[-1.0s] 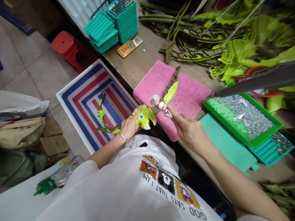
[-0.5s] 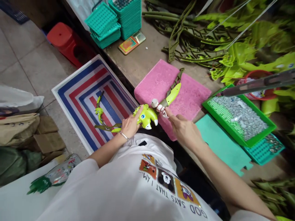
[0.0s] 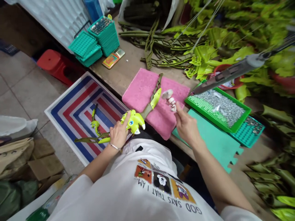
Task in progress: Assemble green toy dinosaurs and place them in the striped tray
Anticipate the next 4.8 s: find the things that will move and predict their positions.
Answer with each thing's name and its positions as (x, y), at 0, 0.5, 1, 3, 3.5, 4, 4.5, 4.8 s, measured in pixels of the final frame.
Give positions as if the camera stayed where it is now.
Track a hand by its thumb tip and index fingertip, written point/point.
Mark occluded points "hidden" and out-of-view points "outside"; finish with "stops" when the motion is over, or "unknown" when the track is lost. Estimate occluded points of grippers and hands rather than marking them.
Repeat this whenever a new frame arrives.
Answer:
hammer with cloth-wrapped head and black handle: (177, 112) (186, 109) (188, 119) stops
assembled lime and olive toy dinosaur: (134, 122) (133, 121) (136, 120) (130, 101) (94, 113) (94, 115) stops
right hand: (174, 113)/(174, 101) (184, 108)/(183, 98) (219, 103)/(219, 105) (139, 121)/(143, 113) (133, 143)/(130, 143) (143, 137)/(141, 134) (148, 139)/(146, 133) (152, 143)/(148, 133)

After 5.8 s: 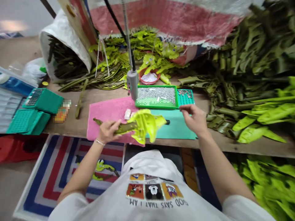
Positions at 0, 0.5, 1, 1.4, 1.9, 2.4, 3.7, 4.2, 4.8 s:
hammer with cloth-wrapped head and black handle: (134, 117) (134, 117) (148, 116) (144, 113) stops
lime dinosaur half-shell with long olive limb: (138, 126) (160, 133) (159, 134) (159, 134) (160, 128) (157, 127) (158, 126) stops
small flashing LED module: hidden hidden (181, 104) (173, 124) (172, 128) (164, 130) (166, 130) (155, 137) (166, 139)
left hand: (121, 135)/(119, 121) (149, 131)/(152, 124) (150, 115)/(151, 114) (148, 115)/(149, 111) (151, 132)/(153, 123) (150, 131)/(152, 121) (150, 131)/(152, 123) (150, 132)/(152, 123) (158, 139)/(155, 133)
right hand: (182, 110)/(179, 108) (184, 96)/(183, 92) (181, 105)/(183, 101) (174, 124)/(178, 119) (172, 128)/(176, 123) (167, 131)/(165, 126) (165, 131)/(169, 126) (161, 138)/(158, 140) (165, 138)/(162, 138)

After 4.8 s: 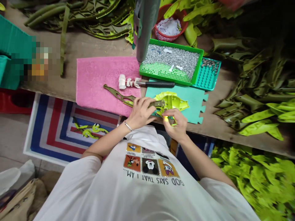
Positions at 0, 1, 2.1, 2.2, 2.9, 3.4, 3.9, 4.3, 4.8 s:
small flashing LED module: (166, 118) (168, 116) (166, 110) (166, 110) (173, 118) (171, 119) (169, 122) (167, 116) (166, 116)
left hand: (156, 116)/(154, 109) (157, 109)/(156, 111) (160, 111)/(161, 108) (160, 112)/(162, 108) (157, 115)/(165, 115) (158, 117)/(163, 117) stops
right hand: (165, 117)/(162, 117) (164, 115)/(163, 117) (167, 111)/(167, 111) (166, 111)/(166, 110) (170, 118)/(168, 116) (169, 119)/(170, 117) (171, 122)/(170, 122) (172, 117)/(169, 118) (171, 116)/(169, 118)

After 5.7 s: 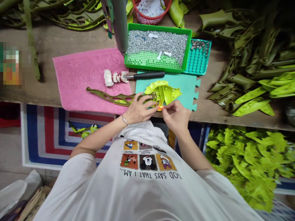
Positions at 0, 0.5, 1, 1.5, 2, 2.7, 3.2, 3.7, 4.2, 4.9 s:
lime dinosaur half-shell with long olive limb: (153, 95) (153, 95) (151, 94) (150, 95) (151, 96) (147, 99) (152, 100) (150, 102) (149, 100) (149, 100)
lime dinosaur head shell with blue eye: hidden hidden hidden hidden hidden (159, 92) (158, 85) (159, 93) stops
left hand: (153, 113)/(158, 109) (152, 110)/(157, 108) (153, 116)/(160, 107) (155, 118)/(160, 107) (154, 118)/(160, 108) (155, 118)/(160, 107) (154, 117)/(160, 107) (149, 116)/(155, 111) (144, 101)/(142, 90) (145, 101)/(144, 94)
right hand: (164, 108)/(167, 110) (163, 108)/(166, 109) (162, 108)/(165, 110) (174, 3)/(172, 0) unknown

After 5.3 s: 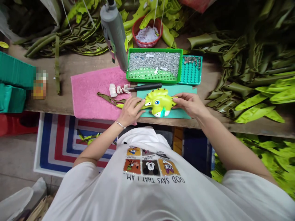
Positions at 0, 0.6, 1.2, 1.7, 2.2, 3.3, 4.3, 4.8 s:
lime dinosaur half-shell with long olive limb: (149, 107) (147, 97) (148, 95) (147, 106) (148, 106) (143, 103) (136, 102) (147, 104)
lime dinosaur head shell with blue eye: (157, 102) (154, 92) (154, 91) (156, 103) (157, 104) (153, 103) (161, 108) (156, 104)
long olive openwork limb piece: hidden hidden hidden hidden hidden (208, 37) (161, 89) (211, 99)
left hand: (144, 109)/(144, 101) (141, 102)/(143, 92) (116, 98)/(119, 92) (136, 113)/(135, 99) (151, 108)/(147, 97) (152, 117)/(153, 93) (165, 87)/(166, 81) (161, 122)/(162, 91)
right hand: (173, 98)/(172, 98) (161, 104)/(160, 101) (119, 97)/(122, 99) (170, 89)/(168, 84) (175, 87)/(173, 90) (213, 44)/(210, 31) (162, 123)/(166, 121) (191, 98)/(190, 97)

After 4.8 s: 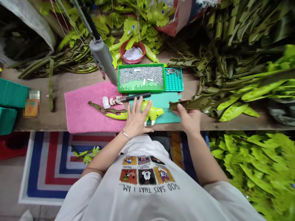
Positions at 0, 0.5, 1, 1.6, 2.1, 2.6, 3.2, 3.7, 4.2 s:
lime dinosaur half-shell with long olive limb: (139, 114) (139, 114) (139, 116) (133, 108) (113, 111) (118, 110) (114, 111) stops
lime dinosaur head shell with blue eye: (147, 112) (145, 113) (145, 115) (141, 109) (122, 110) (124, 108) (119, 110) (118, 112) (118, 113)
long olive openwork limb piece: (194, 104) (183, 104) (182, 108) (185, 107) (166, 99) (161, 106) (161, 108) (158, 117) (164, 107)
short olive cover piece: hidden hidden hidden hidden (205, 100) (169, 105) (142, 112) (141, 120) (147, 115)
left hand: (154, 129)/(151, 101) (152, 128)/(152, 108) (150, 127)/(152, 111) (140, 129)/(124, 119) (129, 118)/(123, 110) (130, 117)/(126, 114) (126, 118)/(124, 112) (134, 122)/(128, 118) (145, 131)/(146, 122)
right hand: (177, 105)/(177, 103) (165, 109)/(162, 107) (165, 110)/(162, 111) (158, 113)/(162, 106) (195, 101)/(203, 97) (162, 108)/(166, 96) (141, 119)/(135, 108) (140, 126)/(134, 119) (146, 107)/(144, 105)

